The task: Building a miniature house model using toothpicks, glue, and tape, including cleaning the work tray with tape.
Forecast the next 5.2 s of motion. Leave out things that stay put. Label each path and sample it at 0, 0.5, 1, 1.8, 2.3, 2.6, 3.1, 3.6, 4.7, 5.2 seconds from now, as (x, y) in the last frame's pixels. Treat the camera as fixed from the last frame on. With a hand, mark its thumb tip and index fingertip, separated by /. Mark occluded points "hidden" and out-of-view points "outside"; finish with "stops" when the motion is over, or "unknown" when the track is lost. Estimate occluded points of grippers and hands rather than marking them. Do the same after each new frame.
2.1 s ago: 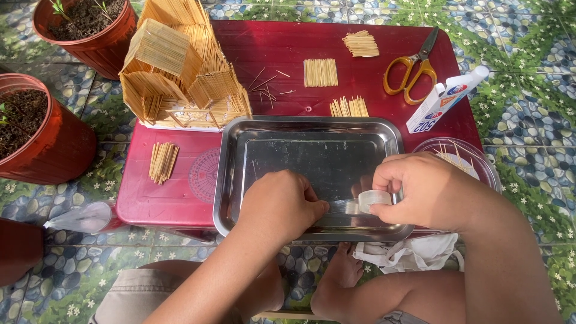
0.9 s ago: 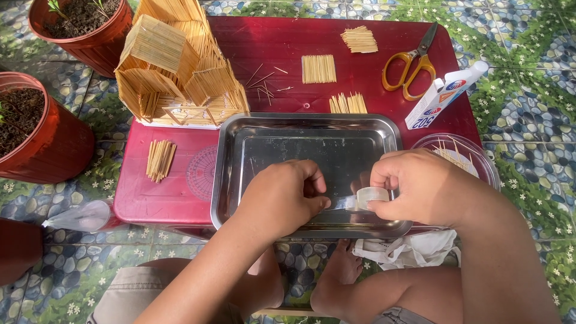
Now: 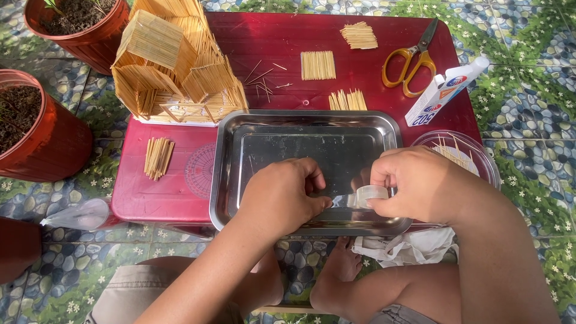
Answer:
left hand: (320, 206)/(316, 194) (323, 208)/(316, 196) (332, 201)/(318, 195) (334, 203)/(319, 191) (336, 203)/(319, 192) (334, 197)/(317, 192) (333, 195)/(316, 191) (337, 201)/(317, 188) (328, 204)/(332, 186) (348, 217)/(361, 184)
right hand: (378, 207)/(386, 194) (379, 207)/(388, 197) (380, 206)/(388, 194) (380, 207)/(388, 194) (382, 209)/(385, 197) (379, 208)/(385, 198) (378, 207)/(385, 198) (380, 208)/(386, 200) (373, 212)/(375, 198) (379, 216)/(378, 193)

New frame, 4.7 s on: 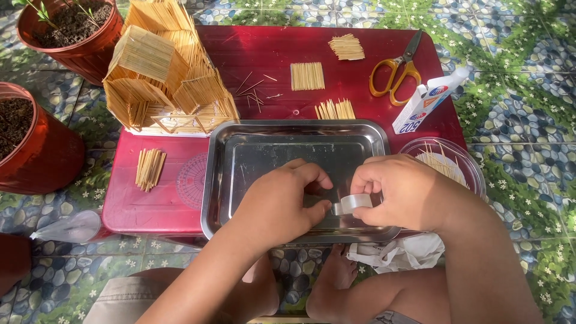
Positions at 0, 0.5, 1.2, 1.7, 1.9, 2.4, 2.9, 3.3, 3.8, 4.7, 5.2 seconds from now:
roll of clear tape: (356, 203) (356, 203) (341, 208) (339, 208) (337, 207) (335, 207) (330, 207) (330, 206) (320, 206) (243, 199) (245, 200)
left hand: (320, 208)/(323, 191) (339, 221)/(351, 188) (338, 221)/(342, 203) (330, 222)/(330, 209) (327, 226)/(327, 210) (324, 226)/(324, 210) (323, 229)/(317, 211) (322, 223)/(317, 208) (318, 222)/(312, 207) (237, 219)/(239, 206) (234, 222)/(244, 199)
right hand: (364, 215)/(365, 202) (370, 219)/(368, 197) (370, 221)/(367, 206) (357, 207)/(365, 210) (352, 207)/(363, 211) (347, 210)/(364, 212) (342, 211)/(365, 216) (344, 211)/(360, 213) (345, 212)/(359, 212) (344, 213)/(358, 215) (350, 213)/(355, 211)

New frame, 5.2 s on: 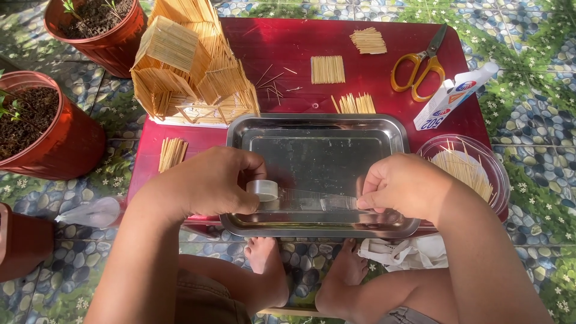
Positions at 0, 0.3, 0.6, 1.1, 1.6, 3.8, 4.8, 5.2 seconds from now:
roll of clear tape: (262, 190) (259, 191) (259, 193) (257, 194) (256, 197) (256, 199) (249, 171) (247, 161)
yellow-handled scissors: (423, 62) (423, 62) (423, 62) (423, 62) (394, 80) (280, 275) (271, 275) (271, 276)
strip of clear tape: (320, 202) (318, 203) (316, 206) (308, 206) (303, 210) stops
left hand: (252, 210)/(261, 190) (245, 212)/(253, 192) (245, 210)/(245, 199) (245, 214)/(251, 195) (241, 217)/(250, 198) (238, 216)/(242, 202) (238, 181)/(239, 166) (255, 169)/(257, 165)
right hand: (364, 207)/(368, 206) (376, 189)/(371, 193) (402, 156)/(394, 151) (389, 61)/(398, 55) (404, 72)/(422, 57) (283, 308)/(282, 275) (271, 304)/(265, 293) (269, 306)/(263, 302)

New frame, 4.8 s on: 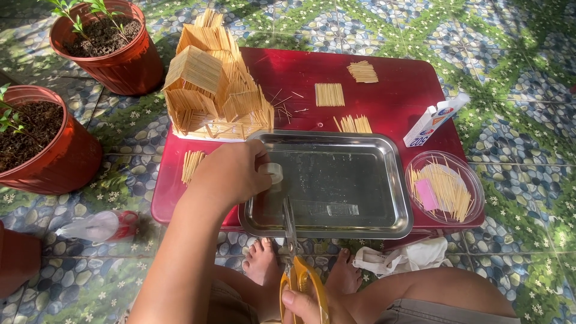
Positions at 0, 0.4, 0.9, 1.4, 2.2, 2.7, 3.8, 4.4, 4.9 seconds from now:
roll of clear tape: (271, 174) (271, 164) (270, 151) stops
yellow-handled scissors: (296, 265) (295, 267) (295, 271) (328, 228) (380, 159) (371, 145) stops
strip of clear tape: (326, 209) (326, 209) (328, 207) (327, 208) (325, 207) (323, 203) (305, 200) (310, 201) (314, 198)
left hand: (263, 182)/(261, 170) (282, 171)/(280, 169) (294, 203)/(287, 204) (284, 204)/(286, 209) (284, 201)/(285, 200) (287, 201)/(286, 200) (284, 191)/(288, 186) (301, 194)/(298, 197) (307, 198)/(302, 201)
right hand: (291, 295)/(282, 288) (289, 298)/(281, 296) (288, 305)/(282, 304) unknown

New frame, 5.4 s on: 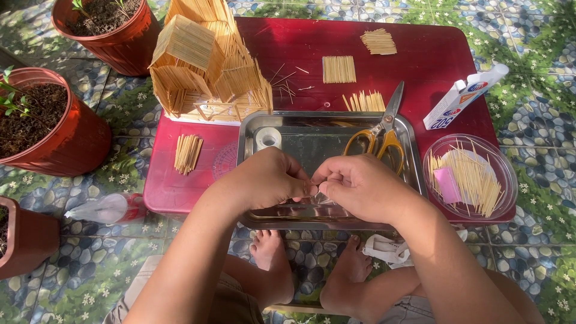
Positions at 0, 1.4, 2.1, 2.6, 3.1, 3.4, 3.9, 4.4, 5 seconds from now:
right hand: (329, 186)/(319, 190) (330, 191)/(325, 203) (327, 190)/(322, 201) (325, 189)/(324, 203) (325, 187)/(322, 192) (330, 189)/(323, 190) (334, 182)/(326, 197) stops

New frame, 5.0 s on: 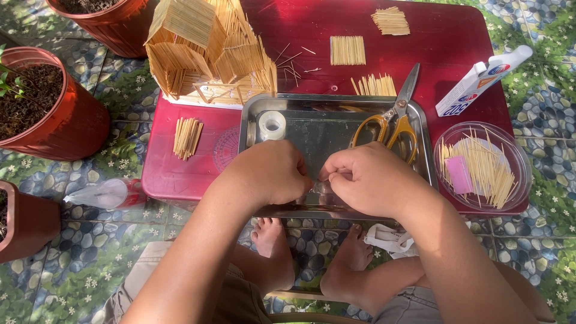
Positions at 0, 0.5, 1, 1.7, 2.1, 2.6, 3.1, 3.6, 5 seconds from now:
left hand: (299, 189)/(300, 187) (306, 185)/(305, 188) (305, 187)/(304, 190) (298, 194)/(302, 187) (297, 195)/(301, 185) (300, 192)/(300, 187) (300, 189)/(293, 183) (297, 187)/(296, 181) (299, 185)/(292, 176)
right hand: (338, 175)/(330, 192) (338, 178)/(329, 192) (341, 177)/(326, 189) (334, 188)/(326, 188) (334, 185)/(325, 185) (337, 183)/(322, 181) (338, 182)/(323, 182) (338, 178)/(325, 182) (359, 154)/(344, 152)

